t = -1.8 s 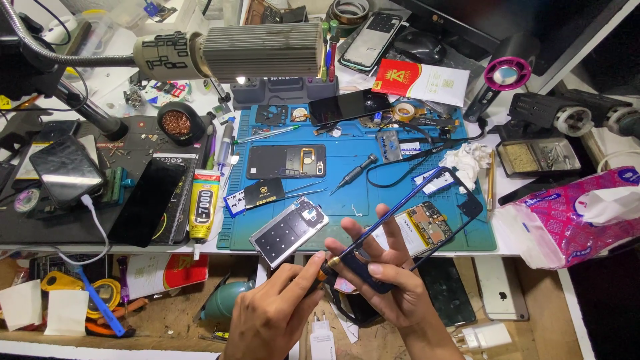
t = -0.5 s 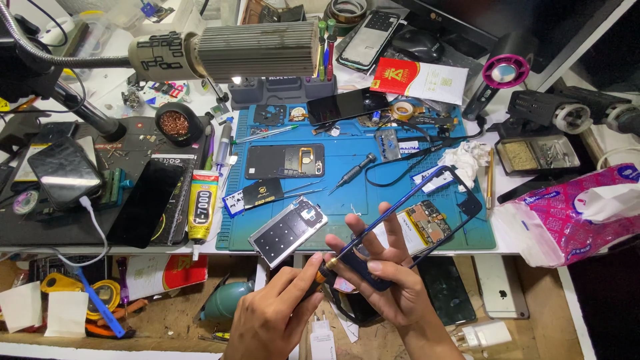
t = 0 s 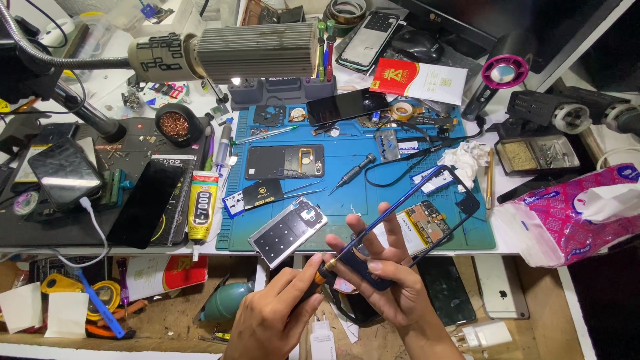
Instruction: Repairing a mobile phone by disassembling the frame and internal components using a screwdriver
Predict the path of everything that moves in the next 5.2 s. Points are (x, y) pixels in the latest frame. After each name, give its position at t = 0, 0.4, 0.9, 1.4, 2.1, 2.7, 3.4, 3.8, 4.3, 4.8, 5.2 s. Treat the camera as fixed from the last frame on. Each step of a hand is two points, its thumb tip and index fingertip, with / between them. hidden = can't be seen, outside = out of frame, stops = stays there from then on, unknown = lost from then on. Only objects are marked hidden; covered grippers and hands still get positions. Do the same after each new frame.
dark blue phone frame: (408, 226) (407, 226) (406, 222) (395, 224) (400, 227) (397, 227) (402, 225) (409, 223) stops
black and orange rotary tool with brass tip: (320, 276) (319, 277) (308, 275) (299, 273) (294, 269) (287, 268) (292, 268) (305, 279) (304, 275) stops
left hand: (318, 297)/(318, 254) (318, 298)/(316, 255) (305, 293)/(306, 253) (283, 282)/(300, 256) (278, 278)/(294, 250) (274, 277)/(284, 251) (282, 276)/(291, 249) (295, 291)/(304, 259) (294, 284)/(303, 252) stops
right hand: (368, 272)/(383, 209) (367, 271)/(381, 208) (371, 266)/(380, 203) (364, 270)/(363, 209) (365, 273)/(364, 211) (363, 278)/(363, 212) (366, 272)/(370, 209) (367, 265)/(378, 202) stops

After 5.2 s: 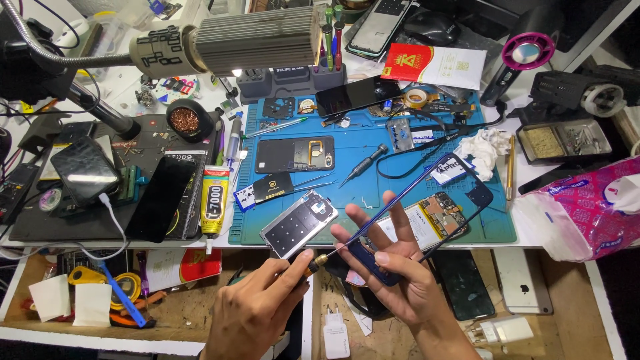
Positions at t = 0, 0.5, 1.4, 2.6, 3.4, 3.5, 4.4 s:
dark blue phone frame: (420, 218) (417, 220) (416, 220) (396, 228) (386, 236) (386, 236) (377, 247)
black and orange rotary tool with brass tip: (309, 269) (310, 267) (312, 267) (305, 263) (302, 256) (303, 255) (298, 247)
left hand: (303, 281)/(308, 248) (304, 277)/(308, 246) (306, 277)/(311, 247) (293, 273)/(304, 247) (285, 262)/(300, 237) (285, 262)/(300, 236) (280, 252)/(297, 228)
right hand: (374, 262)/(387, 196) (372, 264)/(383, 198) (372, 266)/(380, 202) (364, 279)/(354, 217) (362, 290)/(342, 231) (362, 290)/(342, 231) (361, 302)/(335, 246)

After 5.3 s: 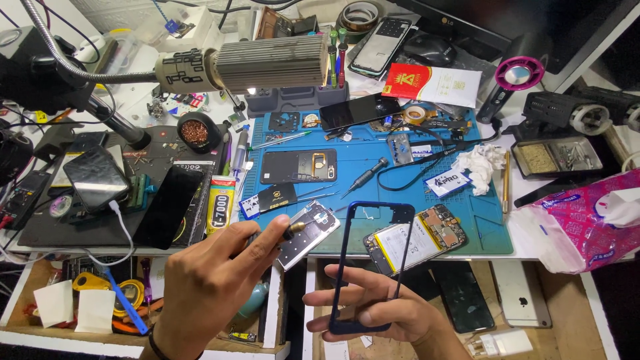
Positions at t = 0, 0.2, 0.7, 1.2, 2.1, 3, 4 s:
dark blue phone frame: (372, 267) (387, 238) (393, 235) (385, 249) (391, 248) (393, 248) (384, 256)
black and orange rotary tool with brass tip: (284, 234) (283, 237) (336, 226) (338, 240) (312, 262) (310, 262) (309, 255)
left hand: (273, 243)/(283, 216) (290, 261)/(284, 213) (355, 246)/(347, 239) (345, 260)/(338, 250) (298, 269)/(311, 246) (297, 273)/(308, 245) (302, 267)/(307, 237)
right hand: (366, 320)/(328, 270) (362, 290)/(348, 229) (359, 269)/(358, 214) (378, 250)/(364, 213) (369, 270)/(382, 208) (372, 269)/(378, 210) (363, 280)/(365, 218)

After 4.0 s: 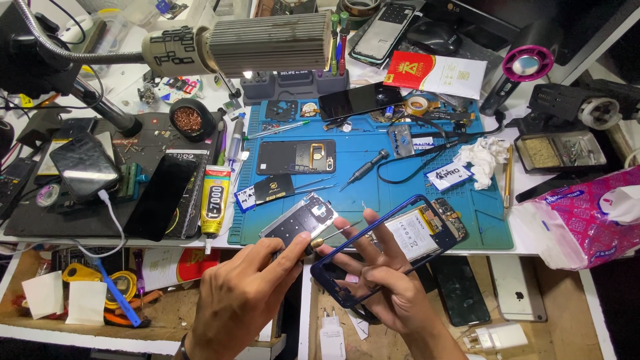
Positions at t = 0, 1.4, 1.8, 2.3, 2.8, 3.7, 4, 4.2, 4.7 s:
dark blue phone frame: (384, 251) (379, 253) (372, 257) (371, 270) (376, 276) (361, 265) (358, 267) (362, 264) (365, 265)
black and orange rotary tool with brass tip: (307, 250) (309, 252) (315, 256) (308, 252) (302, 247) (289, 256) (284, 259) (296, 261) (294, 259)
left hand: (300, 263)/(305, 231) (303, 263)/(307, 234) (308, 267)/(313, 237) (295, 260)/(310, 237) (289, 255)/(304, 232) (271, 253)/(288, 242) (271, 259)/(281, 244) (282, 268)/(294, 248) (280, 260)/(292, 244)
right hand: (362, 275)/(365, 212) (358, 278)/(356, 216) (357, 282)/(355, 219) (369, 297)/(344, 228) (383, 289)/(334, 242) (369, 279)/(335, 227) (366, 276)/(335, 222) (371, 278)/(340, 221) (370, 284)/(339, 231)

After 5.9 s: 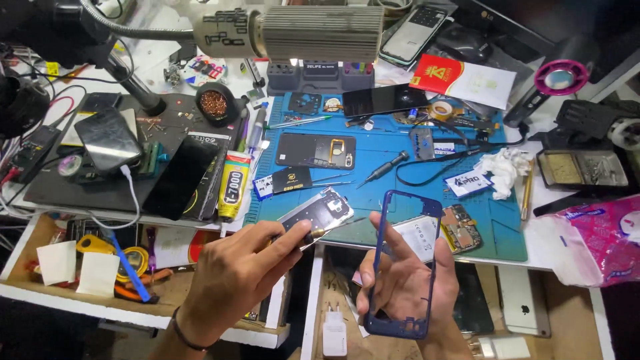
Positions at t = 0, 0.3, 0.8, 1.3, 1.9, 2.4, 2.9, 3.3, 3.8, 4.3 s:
dark blue phone frame: (404, 265) (414, 274) (409, 282) (417, 264) (415, 267) (414, 267) (412, 269) (408, 269) (407, 268) (404, 266)
black and orange rotary tool with brass tip: (306, 239) (340, 245) (335, 238) (352, 263) (358, 267) (357, 268) (357, 268) (356, 267) (354, 260) (336, 259)
left hand: (297, 250)/(307, 221) (331, 253)/(343, 230) (325, 244)/(339, 225) (347, 288)/(355, 241) (349, 290)/(362, 244) (348, 291)/(362, 245) (347, 292)/(360, 245) (347, 290)/(361, 244) (351, 283)/(354, 243) (333, 284)/(338, 243)
right hand: (441, 240)/(371, 216) (458, 250)/(384, 225) (444, 256)/(373, 239) (391, 280)/(397, 215) (385, 282)/(395, 222) (387, 283)/(392, 225) (384, 285)/(388, 226) (383, 286)/(385, 227) (399, 286)/(381, 223) (416, 270)/(378, 225)

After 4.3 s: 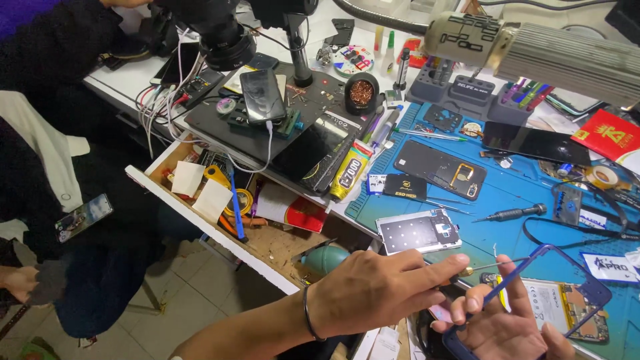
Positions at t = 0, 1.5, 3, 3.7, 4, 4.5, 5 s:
dark blue phone frame: (527, 312) (517, 306) (534, 321) (524, 324) (524, 325) (522, 326) (519, 326)
black and orange rotary tool with brass tip: (453, 276) (449, 270) (448, 284) (461, 297) stops
left hand: (439, 299)/(462, 261) (436, 297)/(457, 256) (438, 304)/(457, 262) (449, 316)/(470, 275) stops
right hand: (545, 322)/(501, 258) (542, 318)/(496, 263) (536, 332)/(505, 259) (494, 335)/(493, 268) (494, 334)/(489, 271) (497, 336)/(488, 270) (495, 334)/(484, 271)

